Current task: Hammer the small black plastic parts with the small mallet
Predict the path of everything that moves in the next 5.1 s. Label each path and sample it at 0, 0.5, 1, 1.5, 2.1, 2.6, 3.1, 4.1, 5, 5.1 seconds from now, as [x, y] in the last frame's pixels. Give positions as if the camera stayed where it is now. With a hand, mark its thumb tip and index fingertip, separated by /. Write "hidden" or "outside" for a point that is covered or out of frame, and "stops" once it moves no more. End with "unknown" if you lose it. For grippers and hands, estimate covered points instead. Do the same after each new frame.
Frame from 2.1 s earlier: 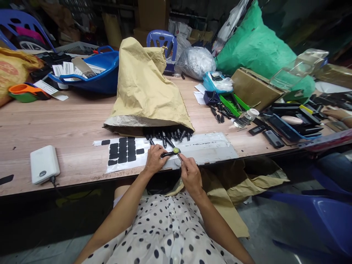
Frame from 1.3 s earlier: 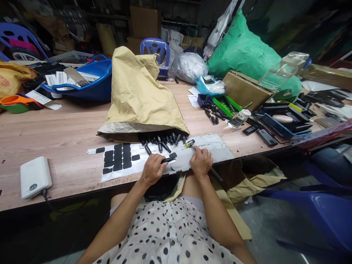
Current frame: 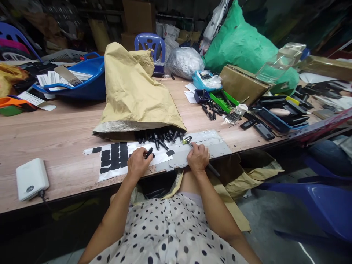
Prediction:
small mallet with yellow-green head: [188, 142] [190, 140] [166, 151] [168, 152] [192, 140] [192, 140] [191, 139] [190, 139] [161, 153] [162, 153]
black plastic stick part: [149, 153] [159, 156] [159, 155] [159, 155] [160, 156] [165, 186] hidden hidden hidden hidden
black plastic stick part: [157, 144] [157, 144] [157, 144] [157, 144] [157, 144] [157, 144] [157, 144] [158, 154] stops
left hand: [150, 155]/[148, 155] [159, 157]/[160, 155] [161, 157]/[160, 155] [161, 157]/[162, 155] [161, 157]/[161, 155] [165, 188]/[167, 186] [160, 166]/[162, 166] [157, 157]/[159, 154] stops
right hand: [193, 149]/[191, 144] [195, 149]/[192, 142] [173, 161]/[165, 152] [176, 162]/[168, 153] [198, 147]/[195, 142] [197, 148]/[195, 143] [196, 147]/[194, 142] [195, 147]/[192, 141] [170, 160]/[162, 152] [171, 160]/[163, 153]

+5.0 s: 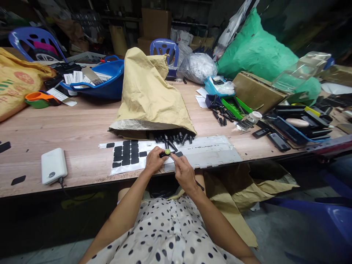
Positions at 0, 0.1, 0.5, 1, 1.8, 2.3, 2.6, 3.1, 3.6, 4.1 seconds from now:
small mallet with yellow-green head: [169, 153] [170, 154] [174, 153] [196, 144] [195, 143] [194, 143] [193, 144] [194, 142] [172, 154] [177, 152]
black plastic stick part: [173, 146] [173, 146] [173, 146] [173, 146] [173, 146] [171, 145] [164, 149] [169, 155] stops
left hand: [166, 156]/[167, 154] [166, 156]/[168, 154] [166, 156]/[167, 154] [167, 157]/[168, 154] [165, 189]/[167, 188] [168, 145]/[163, 146] [162, 152]/[162, 152] [166, 157]/[167, 155] stops
right hand: [177, 161]/[170, 153] [178, 161]/[170, 154] [182, 162]/[175, 154] [201, 152]/[197, 145] [200, 151]/[197, 145] [199, 151]/[196, 145] [199, 151]/[196, 145] [199, 152]/[195, 144] [179, 162]/[172, 155] [182, 162]/[175, 154]

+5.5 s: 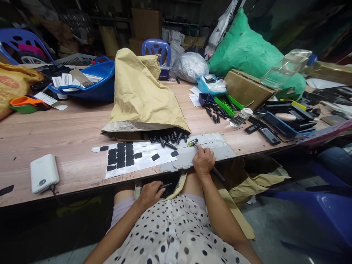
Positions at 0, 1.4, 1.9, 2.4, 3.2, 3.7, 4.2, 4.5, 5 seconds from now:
small mallet with yellow-green head: [194, 144] [193, 144] [170, 154] [173, 151] [198, 144] [197, 144] [196, 143] [196, 144] [186, 145]
black plastic stick part: [162, 142] [163, 154] [161, 155] [164, 154] [165, 154] [164, 185] hidden hidden hidden
black plastic stick part: [171, 146] [171, 146] [171, 146] [171, 146] [171, 146] [171, 146] [171, 147] [170, 150] [164, 154]
left hand: [162, 189]/[164, 188] [160, 157]/[161, 153] [161, 156]/[163, 153] [162, 156]/[164, 154] [163, 157]/[163, 156] [159, 188]/[161, 188] [168, 152]/[170, 148] [167, 152]/[167, 150] [163, 156]/[163, 154]
right hand: [199, 151]/[196, 146] [199, 151]/[195, 145] [177, 161]/[169, 154] [179, 161]/[171, 153] [203, 151]/[199, 146] [202, 151]/[198, 145] [201, 151]/[198, 145] [200, 151]/[197, 145] [189, 154]/[185, 146]

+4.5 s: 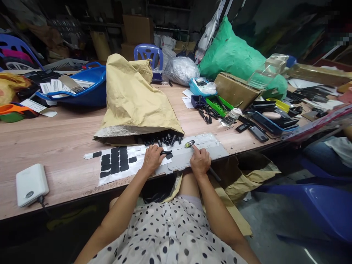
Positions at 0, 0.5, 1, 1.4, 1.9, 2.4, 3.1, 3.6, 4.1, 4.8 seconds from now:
small mallet with yellow-green head: [191, 145] [182, 147] [162, 156] [167, 155] [184, 148] [183, 148] [183, 148] [183, 148] [176, 150] [166, 156]
black plastic stick part: [166, 153] [160, 156] [156, 157] [158, 157] [161, 157] [170, 191] hidden hidden hidden hidden
black plastic stick part: hidden hidden hidden hidden hidden hidden [136, 141] [138, 149] [158, 158] [158, 158]
left hand: [163, 155]/[163, 153] [159, 159]/[159, 157] [160, 159]/[159, 157] [159, 159]/[159, 157] [160, 159]/[160, 157] [166, 191]/[169, 189] [139, 141]/[138, 143] [141, 150]/[140, 148] [158, 160]/[158, 157] [158, 160]/[159, 158]
right hand: [196, 153]/[192, 147] [185, 156]/[180, 148] [172, 163]/[164, 156] [174, 161]/[167, 155] [191, 156]/[186, 149] [189, 156]/[185, 149] [189, 156]/[184, 150] [189, 155]/[185, 149] [181, 158]/[175, 151] [174, 162]/[167, 156]

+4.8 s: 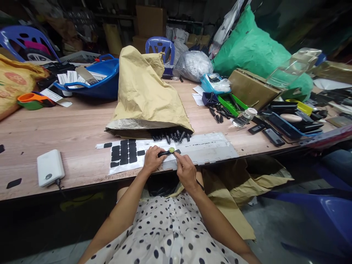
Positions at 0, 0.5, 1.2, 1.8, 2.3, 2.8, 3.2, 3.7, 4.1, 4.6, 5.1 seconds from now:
small mallet with yellow-green head: [173, 152] [188, 147] [188, 147] [187, 147] [187, 148] [181, 149] [167, 153] [174, 151] [187, 147] stops
black plastic stick part: hidden hidden hidden [154, 137] [162, 150] [165, 153] [162, 152] [166, 153] [166, 153] [171, 181] hidden
left hand: [164, 155]/[165, 153] [165, 155]/[165, 153] [158, 186]/[160, 186] [151, 134]/[150, 138] [160, 152]/[160, 149] [165, 155]/[166, 153] [165, 155]/[166, 153] [166, 155]/[166, 153] [167, 155]/[166, 153] [170, 180]/[171, 181] unknown
right hand: [180, 158]/[173, 152] [196, 155]/[190, 150] [195, 155]/[189, 149] [193, 156]/[188, 149] [194, 156]/[189, 149] [186, 157]/[181, 150] [176, 159]/[169, 153] [180, 158]/[175, 152] [195, 154]/[189, 149] stops

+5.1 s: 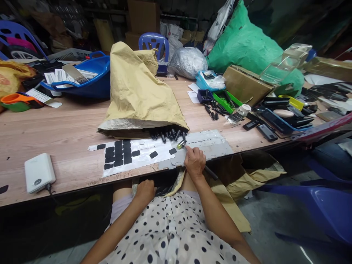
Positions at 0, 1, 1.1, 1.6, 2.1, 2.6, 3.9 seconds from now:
small mallet with yellow-green head: [182, 145] [182, 145] [182, 145] [168, 149] [168, 150] [185, 145] [184, 145]
right hand: [190, 153]/[185, 147] [189, 152]/[184, 146] [189, 152]/[185, 146] [174, 155]/[167, 149] [176, 156]/[169, 150] [193, 152]/[187, 147] [190, 152]/[186, 146]

